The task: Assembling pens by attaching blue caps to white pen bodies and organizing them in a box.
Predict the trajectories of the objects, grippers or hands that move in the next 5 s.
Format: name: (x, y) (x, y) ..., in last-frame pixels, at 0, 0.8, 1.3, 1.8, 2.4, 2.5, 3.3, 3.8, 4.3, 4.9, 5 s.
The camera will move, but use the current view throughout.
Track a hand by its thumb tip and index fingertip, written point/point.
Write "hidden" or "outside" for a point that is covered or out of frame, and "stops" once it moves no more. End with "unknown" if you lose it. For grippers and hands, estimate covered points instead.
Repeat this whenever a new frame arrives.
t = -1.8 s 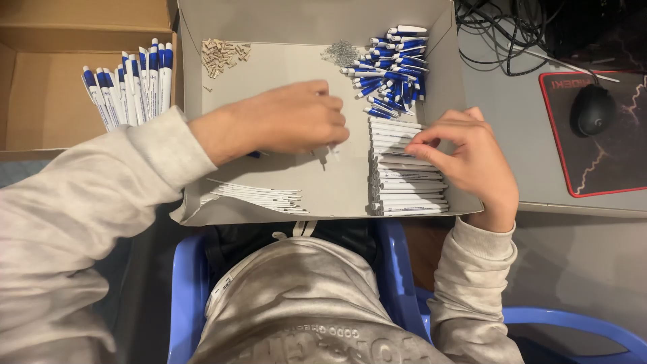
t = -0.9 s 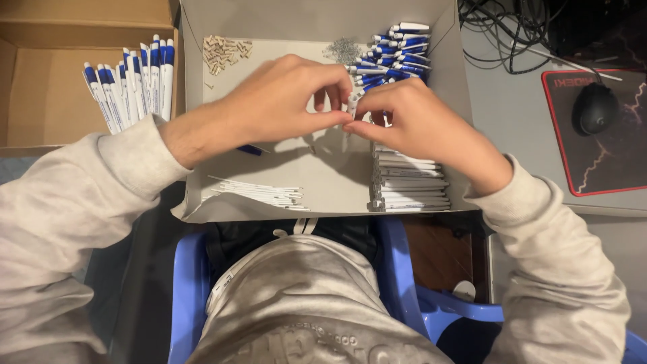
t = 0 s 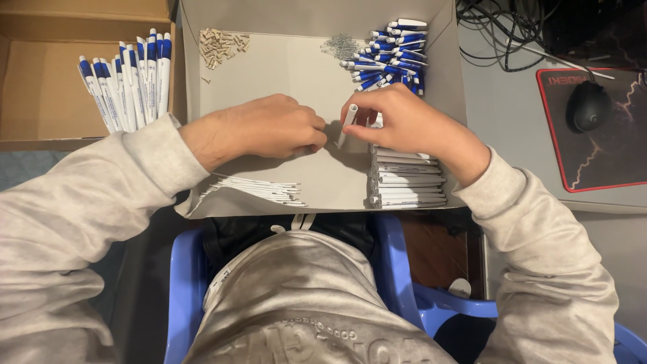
blue pen cap with white clip: (250, 144) (250, 144) hidden hidden hidden hidden (251, 145) (323, 101) (355, 114) (350, 109) (344, 104)
left hand: (303, 147)/(307, 149) (349, 110)/(357, 106) (356, 123)/(362, 119) (353, 117)/(356, 123) (348, 117)/(349, 124) (348, 118)/(347, 124) (232, 126)/(243, 141) (314, 104)/(318, 89) (330, 108)/(339, 113) (317, 106)/(338, 98) (329, 101)/(331, 97)
right hand: (347, 129)/(344, 126) (342, 143)/(331, 138) (340, 145)/(349, 143) (343, 142)/(341, 137) (337, 139)/(334, 137) (339, 138)/(335, 137) (337, 138)/(324, 135) (334, 143)/(325, 136) (335, 142)/(328, 138) (338, 128)/(331, 131) (334, 129)/(347, 144)

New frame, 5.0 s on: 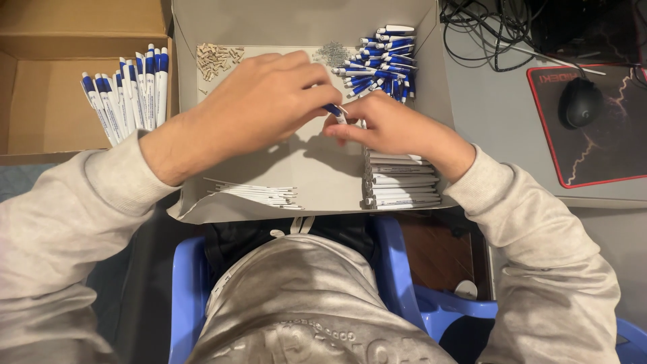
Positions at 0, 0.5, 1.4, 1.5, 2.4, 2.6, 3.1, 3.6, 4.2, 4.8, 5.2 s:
white pen barrel: (342, 122) (359, 121) (318, 120) (321, 124) (325, 135) (325, 138) (330, 137) (330, 127) (343, 128) (340, 138) (341, 139)
blue pen cap with white clip: (333, 109) (316, 120) (266, 125) (268, 129) (279, 135) (279, 134) (281, 131) (282, 128) (284, 137) (283, 140) (286, 144)
left hand: (320, 107)/(322, 103) (318, 128)/(323, 117) (275, 126)/(277, 134) (277, 131)/(273, 139) (282, 148)/(301, 128) (297, 150)/(296, 136) (294, 140)/(299, 144) (276, 133)/(302, 114) (286, 144)/(291, 137) (275, 147)/(284, 137) (278, 151)/(288, 142)
right hand: (327, 134)/(341, 148) (329, 132)/(326, 116) (378, 102)/(367, 116) (386, 94)/(368, 102) (358, 138)/(345, 141) (355, 140)/(344, 146) (354, 138)/(338, 125) (361, 129)/(346, 130) (362, 130)/(355, 122) (374, 140)/(359, 132) (375, 139)/(362, 137)

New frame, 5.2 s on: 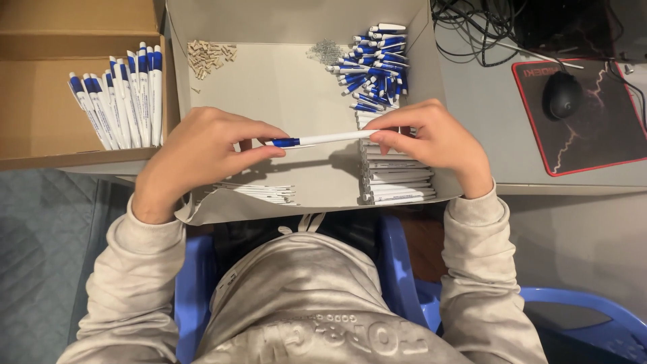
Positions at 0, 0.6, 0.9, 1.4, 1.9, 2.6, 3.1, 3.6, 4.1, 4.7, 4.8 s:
right hand: (372, 135)/(360, 134) (371, 141)/(361, 147) (373, 144)/(361, 143) (376, 132)/(368, 145) (377, 134)/(365, 139) (378, 130)/(367, 140) (377, 133)/(366, 131) (377, 132)/(364, 134) (377, 129)/(367, 142) stops

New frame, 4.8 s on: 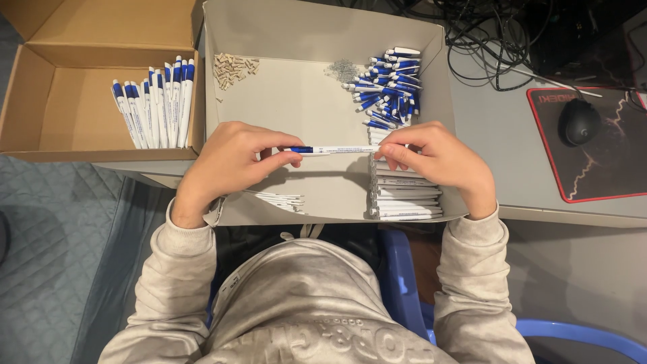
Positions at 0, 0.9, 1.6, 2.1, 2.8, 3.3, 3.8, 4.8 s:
right hand: (384, 146)/(376, 160) (383, 152)/(372, 146) (385, 150)/(373, 151) (384, 145)/(378, 164) (384, 145)/(379, 162) (379, 151)/(386, 175) (383, 152)/(370, 154) (385, 146)/(375, 156)

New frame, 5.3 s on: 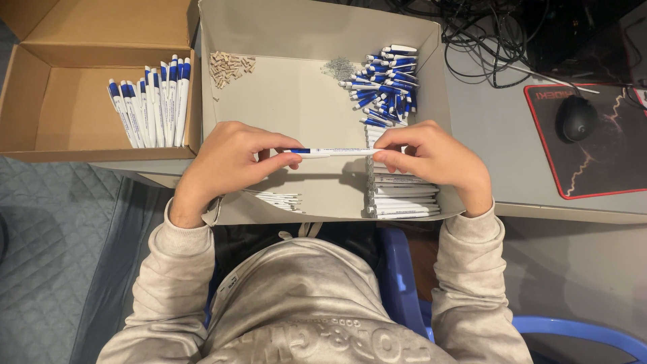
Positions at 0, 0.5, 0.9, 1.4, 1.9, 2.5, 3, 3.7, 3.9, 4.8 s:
white pen barrel: (348, 152) (348, 153) (324, 131) (201, 106) (215, 121) (140, 105) (118, 109) (130, 112) (125, 114) (114, 95)
blue pen cap with white clip: (298, 151) (299, 151) (266, 120) (140, 40) (186, 57) hidden hidden (122, 70) (131, 75) (207, 101)
left hand: (289, 155)/(301, 152) (294, 156)/(302, 150) (277, 131)/(276, 112) (138, 36)/(145, 34) (181, 48)/(179, 53) (98, 33)/(105, 59) (99, 49)/(93, 69) (132, 80)/(119, 82) (133, 87)/(121, 85) (93, 105)/(86, 86)
right hand: (378, 152)/(376, 161) (378, 148)/(386, 171) (378, 144)/(387, 171) (383, 147)/(380, 164) (383, 149)/(379, 163) (384, 147)/(383, 165) (384, 161)/(369, 169) (390, 159)/(366, 168) stops

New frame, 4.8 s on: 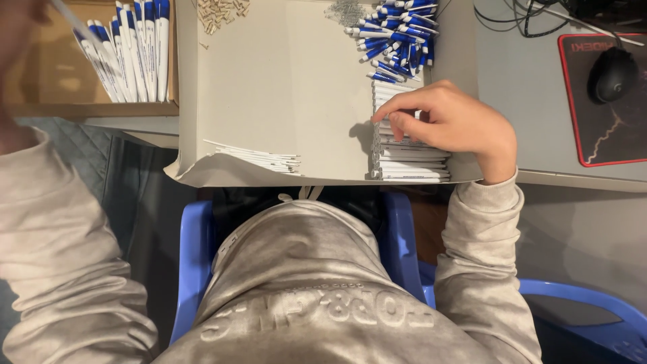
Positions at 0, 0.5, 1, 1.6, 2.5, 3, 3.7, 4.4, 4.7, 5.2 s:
white pen barrel: (93, 40) (340, 88) (345, 105) (351, 103) stops
blue pen cap with white clip: (192, 46) (269, 74) (299, 106) (300, 101) (302, 99) stops
left hand: (71, 52)/(60, 29) (299, 90)/(280, 76) (298, 125)/(305, 100) (306, 109)/(305, 99) (305, 108)/(300, 100) (302, 111)/(300, 87) (300, 110)/(303, 93) (299, 109)/(297, 89) (299, 101)/(297, 98) (297, 102)/(297, 90)
right hand: (397, 117)/(376, 124) (392, 100)/(370, 72) (376, 104)/(373, 116) (385, 100)/(388, 120) (384, 100)/(388, 119) (385, 97)/(391, 119) (385, 94)/(392, 119) (385, 96)/(387, 116) (381, 102)/(384, 113) (380, 103)/(384, 113)

